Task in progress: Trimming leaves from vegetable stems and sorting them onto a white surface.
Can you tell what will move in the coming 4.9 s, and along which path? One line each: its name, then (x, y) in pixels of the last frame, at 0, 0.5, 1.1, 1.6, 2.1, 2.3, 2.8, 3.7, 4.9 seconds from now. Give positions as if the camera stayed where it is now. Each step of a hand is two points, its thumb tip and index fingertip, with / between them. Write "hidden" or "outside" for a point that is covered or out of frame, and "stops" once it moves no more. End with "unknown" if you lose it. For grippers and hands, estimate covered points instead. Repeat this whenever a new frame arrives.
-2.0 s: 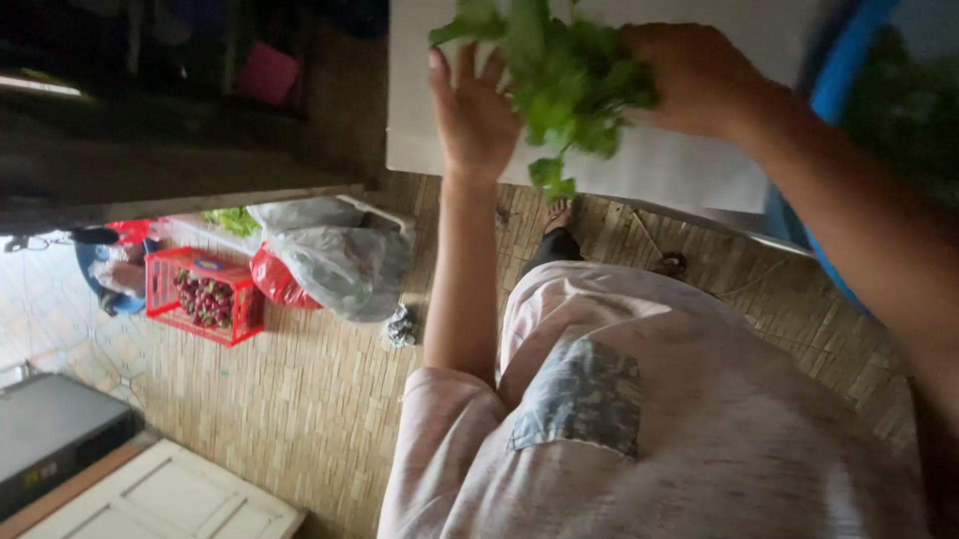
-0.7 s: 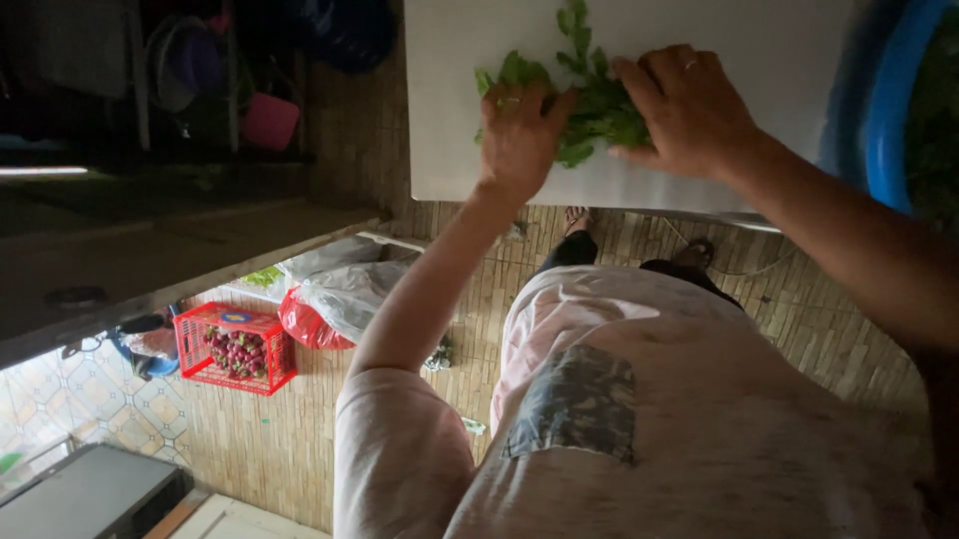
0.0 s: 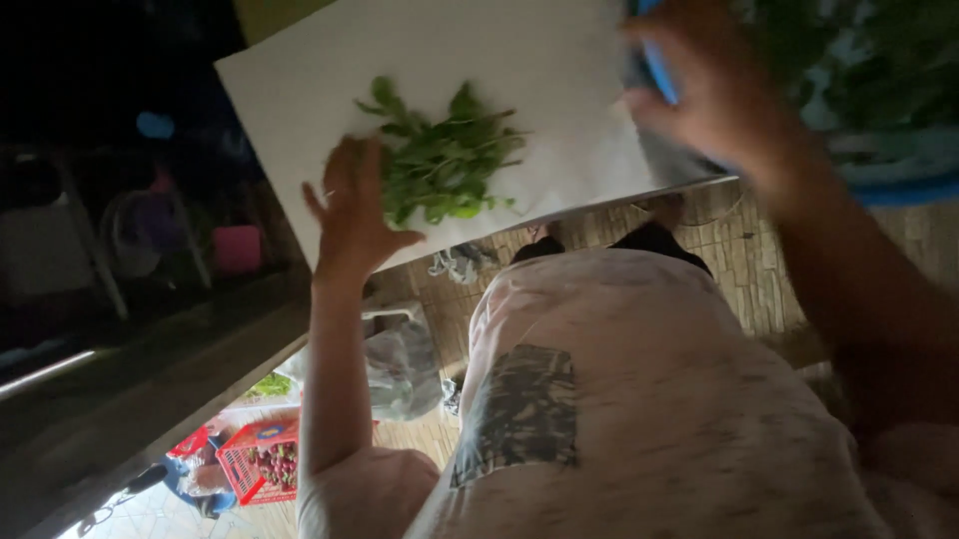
utility knife with clear and green handle: hidden outside outside outside outside outside outside outside (912, 50)
small leafy green sprig: hidden hidden outside outside (939, 29) (946, 57) outside outside hidden
left hand: (426, 242)/(370, 138) (591, 158)/(528, 88) outside outside (917, 9)/outside outside/(955, 8) outside outside outside
right hand: (627, 101)/(626, 38) outside outside outside (933, 113)/(926, 117) (887, 166)/(884, 118) outside outside outside

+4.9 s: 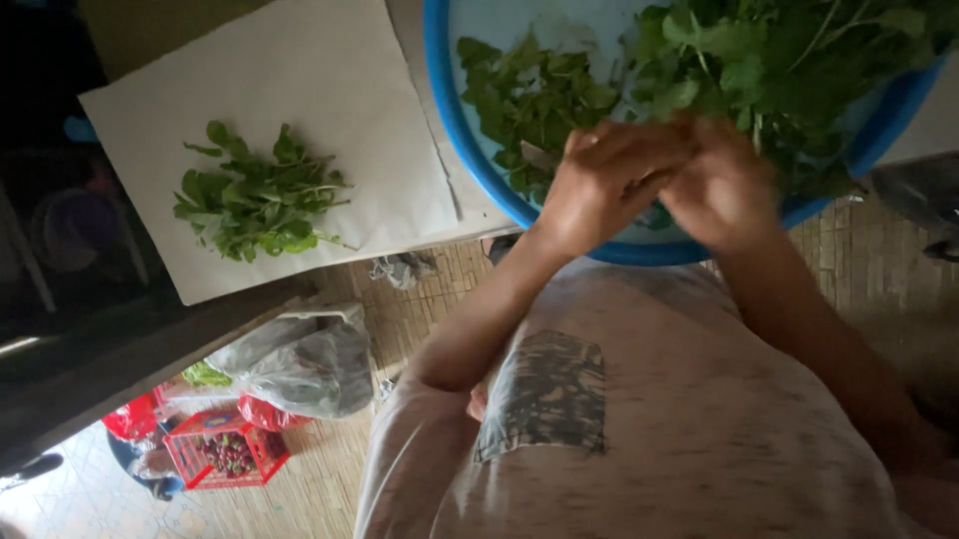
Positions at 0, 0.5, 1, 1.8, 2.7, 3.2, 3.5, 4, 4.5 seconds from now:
utility knife with clear and green handle: (545, 162) (623, 209) stops
second bunch of leafy green stems: hidden hidden hidden (702, 44) (784, 83) (896, 76) (913, 77) (878, 78) (794, 68)
right hand: (702, 129)/(700, 155) (876, 127)/(841, 113) (922, 77)/(888, 62) (951, 79)/(923, 59) (814, 78)/(757, 60) (895, 24)/(862, 41) (938, 28)/(902, 33) (915, 34)/(885, 38) (779, 66)/(791, 73)

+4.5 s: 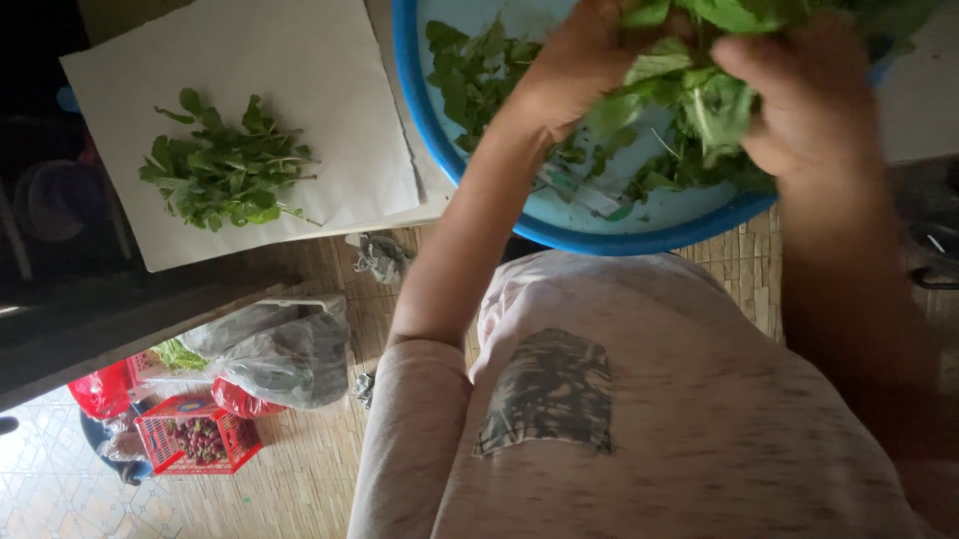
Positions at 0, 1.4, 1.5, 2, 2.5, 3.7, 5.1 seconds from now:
second bunch of leafy green stems: (727, 52) (693, 44) (687, 44) (761, 52) (685, 58) (682, 63) (681, 92)
left hand: (689, 45)/(698, 19) (675, 56)/(665, 37) (656, 69)/(650, 8) (559, 39)/(561, 40) (629, 33)/(642, 16) (633, 46)/(642, 60) (615, 108)/(629, 75)
right hand: (719, 54)/(730, 61) (717, 14)/(666, 14) (684, 25)/(669, 29) (771, 2)/(764, 20) (683, 51)/(644, 32) (694, 17)/(662, 22) (664, 111)/(650, 93)

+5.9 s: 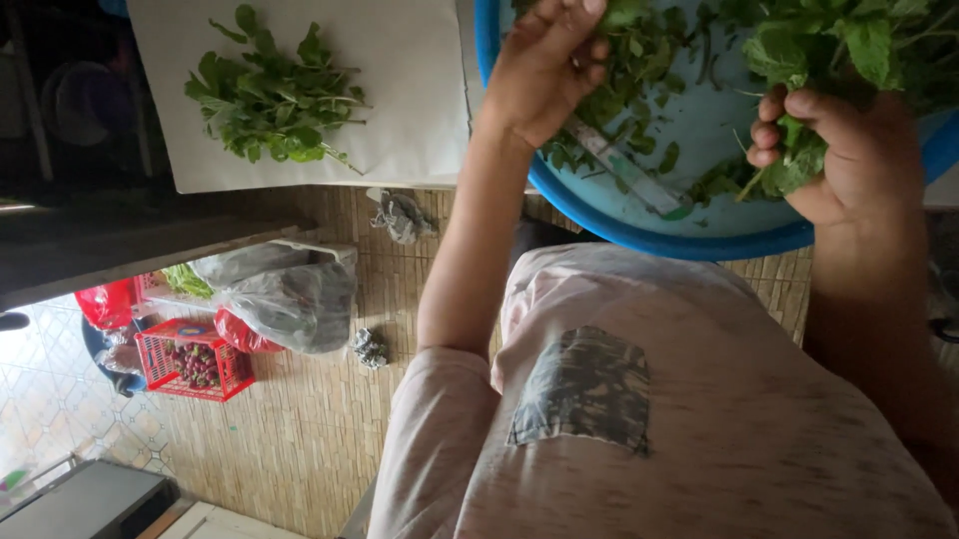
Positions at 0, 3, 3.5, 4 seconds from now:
second bunch of leafy green stems: (817, 75) outside outside outside
left hand: (593, 16)/(592, 9) outside unknown
right hand: (792, 101)/(783, 112) outside outside outside

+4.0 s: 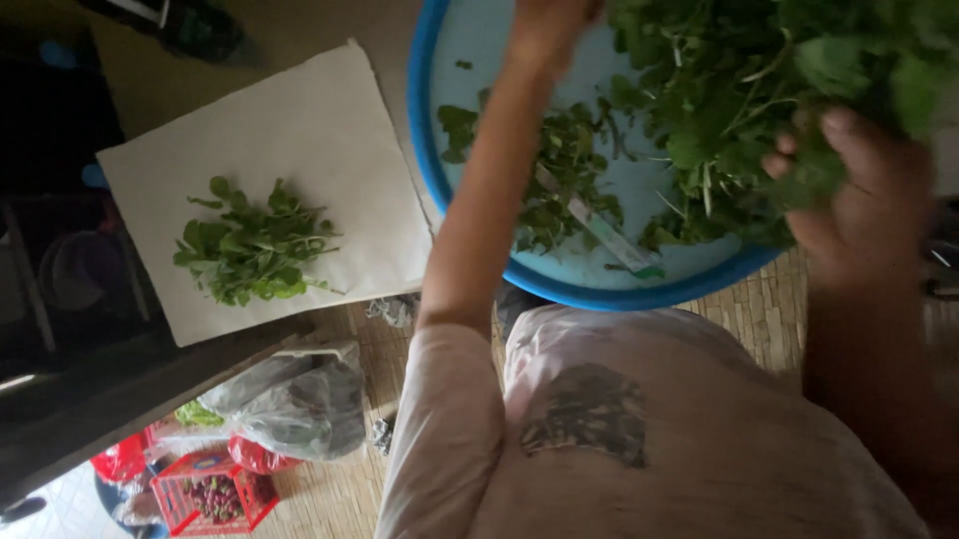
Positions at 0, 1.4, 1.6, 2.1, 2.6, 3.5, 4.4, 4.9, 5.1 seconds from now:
utility knife with clear and green handle: (596, 225) hidden hidden hidden hidden hidden (620, 229) (674, 201) (666, 199)
second bunch of leafy green stems: (862, 97) (745, 118) (683, 111) (248, 254) (219, 261) (236, 242) stops
pile of loose trimmed leaves: (547, 172) (547, 172) (547, 172) hidden hidden hidden (539, 147) (524, 151) (521, 161)
left hand: outside (675, 190)/(667, 153) (559, 213)/(565, 192) (300, 292)/(294, 284) (297, 278)/(291, 284) (302, 282)/(296, 296) (513, 173)/(516, 147) (561, 198)/(553, 168) (608, 238)/(625, 207)
right hand: (823, 117)/(818, 122) (779, 120)/(732, 86) (690, 103)/(661, 85) (280, 234)/(243, 222) (263, 286)/(225, 249) (507, 150)/(508, 136) (618, 237)/(626, 208) (681, 205)/(666, 179) (667, 205)/(662, 169)

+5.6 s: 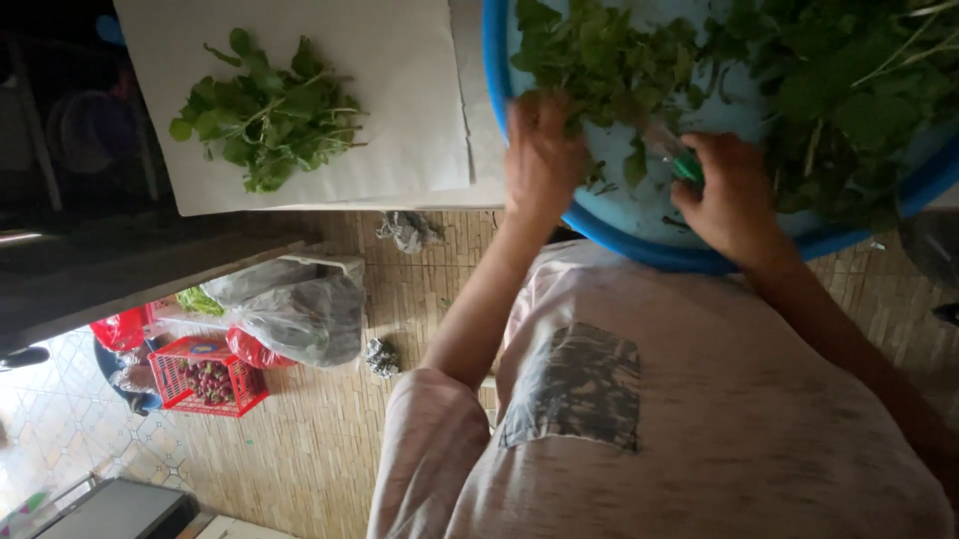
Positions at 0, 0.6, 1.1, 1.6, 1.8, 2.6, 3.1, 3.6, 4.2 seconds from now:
third bunch of leafy green stems: hidden hidden hidden outside outside outside outside outside (953, 114)
left hand: (579, 141)/(568, 101) (723, 37)/(713, 43) outside/(801, 6) (857, 127)/(855, 90) (871, 69)/(929, 2) (953, 136)/outside (879, 193)/outside (877, 111)/(907, 107) (926, 97)/(949, 52)
right hand: (674, 181)/(686, 136) (682, 182)/(690, 148) (805, 160)/(791, 145) (945, 91)/(911, 85) outside (851, 223)/(817, 224) outside outside (901, 147)/(839, 155)

